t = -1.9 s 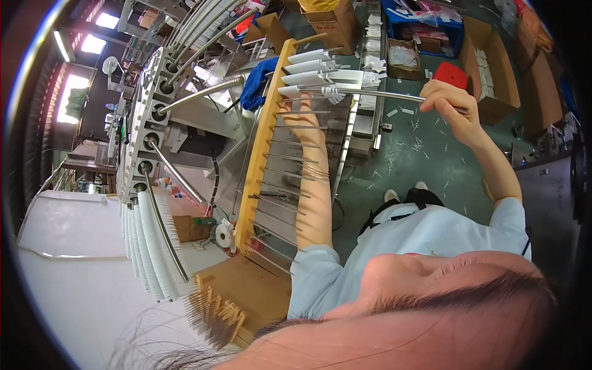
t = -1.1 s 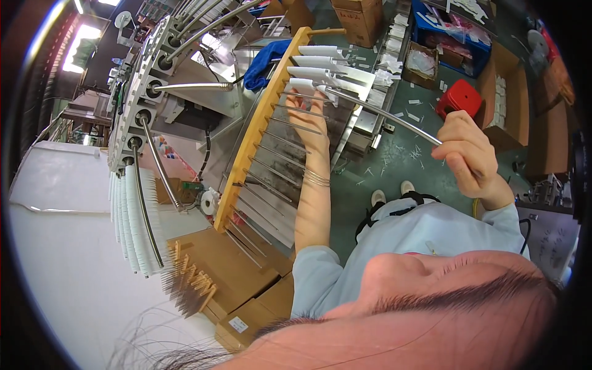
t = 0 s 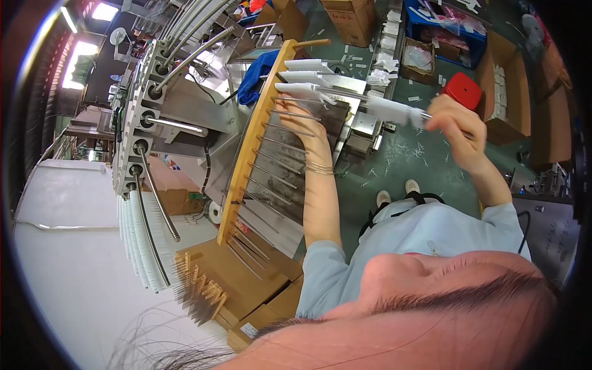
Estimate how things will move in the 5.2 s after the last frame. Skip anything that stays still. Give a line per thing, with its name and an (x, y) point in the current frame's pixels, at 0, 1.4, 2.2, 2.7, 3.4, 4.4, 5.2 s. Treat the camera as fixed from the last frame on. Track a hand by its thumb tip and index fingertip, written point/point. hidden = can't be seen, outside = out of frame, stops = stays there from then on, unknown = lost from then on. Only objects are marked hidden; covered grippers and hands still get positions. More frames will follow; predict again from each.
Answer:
long metal rod: (393, 106) (424, 116) (440, 168) (435, 179) (263, 294) (218, 322) (203, 306)
bunch of white floss picks: (390, 111) (424, 119) (437, 164) (436, 175) (283, 262) (246, 285) (169, 239)
left hand: (279, 99)/(290, 91) (358, 69)/(364, 70) (431, 142)/(419, 134) (429, 269)/(428, 267) (207, 274)/(207, 268) (173, 238)/(160, 217) (193, 264)/(191, 250)
right hand: (445, 120)/(435, 128) (468, 182)/(469, 169) (414, 94)/(405, 96) (416, 82)/(404, 89) (466, 314)/(422, 311) outside (224, 321)/(209, 306)

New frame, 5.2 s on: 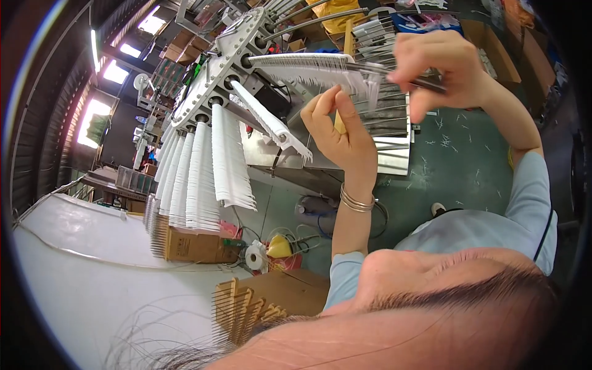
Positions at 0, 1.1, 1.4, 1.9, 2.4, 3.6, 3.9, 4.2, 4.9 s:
long metal rod: (398, 76) (467, 123) (453, 114) (435, 24) (411, 20) (434, 28) (418, 68) (364, 83) (360, 95)
wooden rack with metal spikes: (346, 88) (346, 88) (346, 88) (346, 88) (346, 88) (346, 88) (346, 88) (346, 88) (341, 33)
bunch of white floss picks: (368, 29) (368, 29) (368, 29) (368, 29) (364, 45) (435, 18) (428, 57) (383, 81) (372, 91)
left hand: (347, 95)/(338, 90) (503, 124)/(489, 89) (450, 56)/(437, 46) (397, 49)/(385, 47) (355, 56)/(354, 52) (401, 36)/(403, 36) (406, 49)/(408, 50) (394, 42)/(397, 42) (395, 12)/(399, 13)
right hand: (420, 124)/(402, 83) (515, 93)/(505, 90) (482, 82)/(473, 62) (469, 30)/(463, 35) (435, 16)/(433, 25) (461, 11)/(460, 21) (431, 44)/(427, 44) (367, 77)/(363, 76) (331, 9)/(327, 17)

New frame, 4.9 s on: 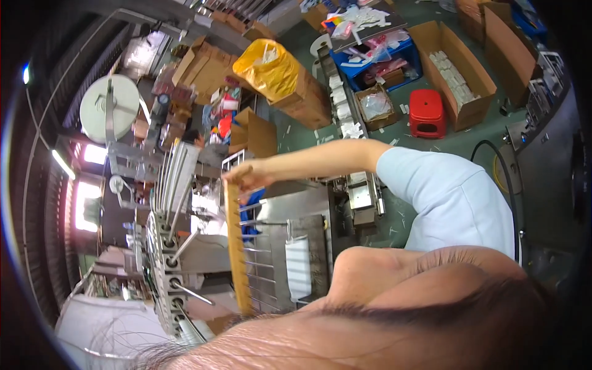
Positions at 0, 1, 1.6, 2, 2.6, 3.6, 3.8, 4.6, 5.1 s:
wooden rack with metal spikes: (237, 250) outside outside stops
wooden spiked rack full of white floss picks: hidden outside outside outside outside outside outside outside (395, 363)
right hand: (225, 174)/(226, 188) (349, 353)/(349, 353) outside outside outside outside outside outside (429, 310)/(439, 291)

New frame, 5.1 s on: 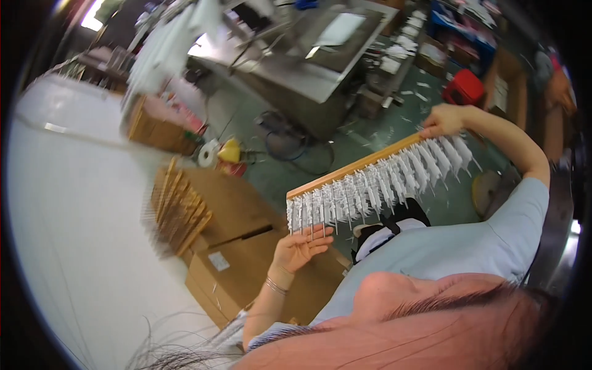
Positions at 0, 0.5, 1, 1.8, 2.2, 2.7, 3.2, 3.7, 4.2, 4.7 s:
wooden spiked rack full of white floss picks: (365, 174) (418, 61) (369, 20) outside outside outside (315, 8) (312, 6) outside (311, 3)
left hand: (305, 234)/(321, 227) (382, 170)/(389, 148) (339, 137)/(347, 111) (269, 67)/(293, 60) (265, 69)/(283, 59) (286, 77)/(308, 70) (295, 80)/(316, 71) (290, 76)/(311, 65) (275, 39)/(303, 28) (287, 53)/(316, 40)
right hand: (424, 135)/(434, 134) (481, 48)/(481, 44) (437, 5)/(437, 22) outside outside outside outside outside outside outside

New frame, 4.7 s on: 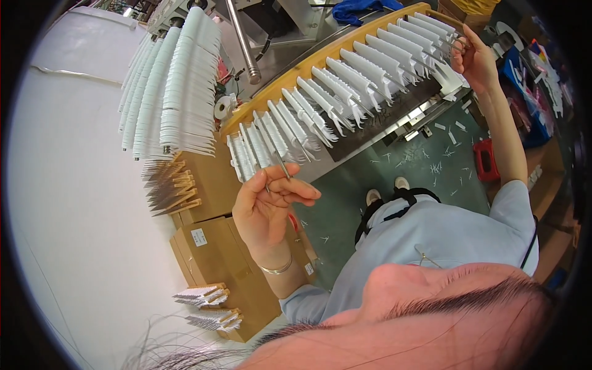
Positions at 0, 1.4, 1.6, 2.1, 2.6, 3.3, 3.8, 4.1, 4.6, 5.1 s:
long metal rod: hidden hidden hidden (375, 132) (353, 212) (307, 254) (293, 216) (283, 222) (334, 243) (336, 268)
wooden spiked rack full of white floss picks: (324, 72) (338, 59) stops
bunch of white floss picks: (384, 101) (384, 101) (384, 101) (386, 128) (354, 215) (316, 243) (298, 192) (291, 193) (338, 238) (343, 261)
left hand: (253, 175)/(294, 166) (345, 142)/(318, 128) (336, 149)/(320, 139) (344, 175)/(344, 172) (308, 208)/(310, 205) (288, 188)/(304, 180) (261, 136)/(272, 124) (263, 126)/(275, 117) (281, 181)/(295, 177) (392, 181)/(392, 192)
right hand: (466, 27)/(464, 47) (384, 122)/(386, 78) (386, 128)/(383, 83) (406, 149)/(396, 104) (423, 211)/(436, 198) (344, 320)/(346, 302) (332, 265)/(328, 258) (319, 284)/(320, 257) (404, 324)/(396, 301) (305, 302)/(311, 302)

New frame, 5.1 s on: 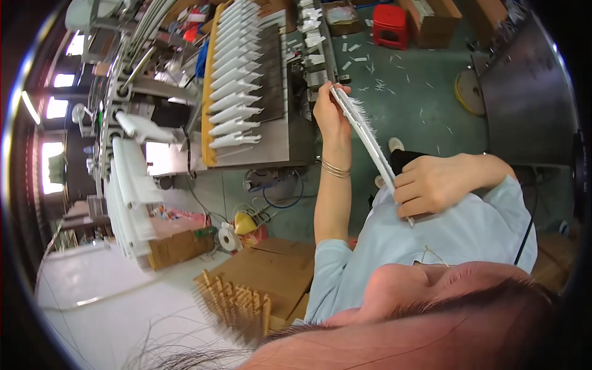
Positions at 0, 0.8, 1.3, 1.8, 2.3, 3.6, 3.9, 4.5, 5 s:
long metal rod: (372, 150) (377, 124) (387, 98) (388, 68) (303, 20) outside outside (180, 15) (175, 41)
bunch of white floss picks: (367, 139) (377, 124) (386, 97) (392, 73) (314, 39) outside (267, 12) (182, 51) (155, 78)
left hand: (326, 84)/(337, 88) (314, 67)/(331, 59) (420, 168)/(415, 165) (402, 160)/(401, 156) (243, 110)/(235, 107) (162, 67)/(153, 48) (160, 73)/(145, 58) (191, 98)/(178, 90) (202, 109)/(202, 98)
right hand: (409, 218)/(411, 209) (325, 68)/(323, 73) (343, 46)/(342, 51) outside/(369, 5) outside outside outside (226, 1)/outside (192, 49)/(186, 49)

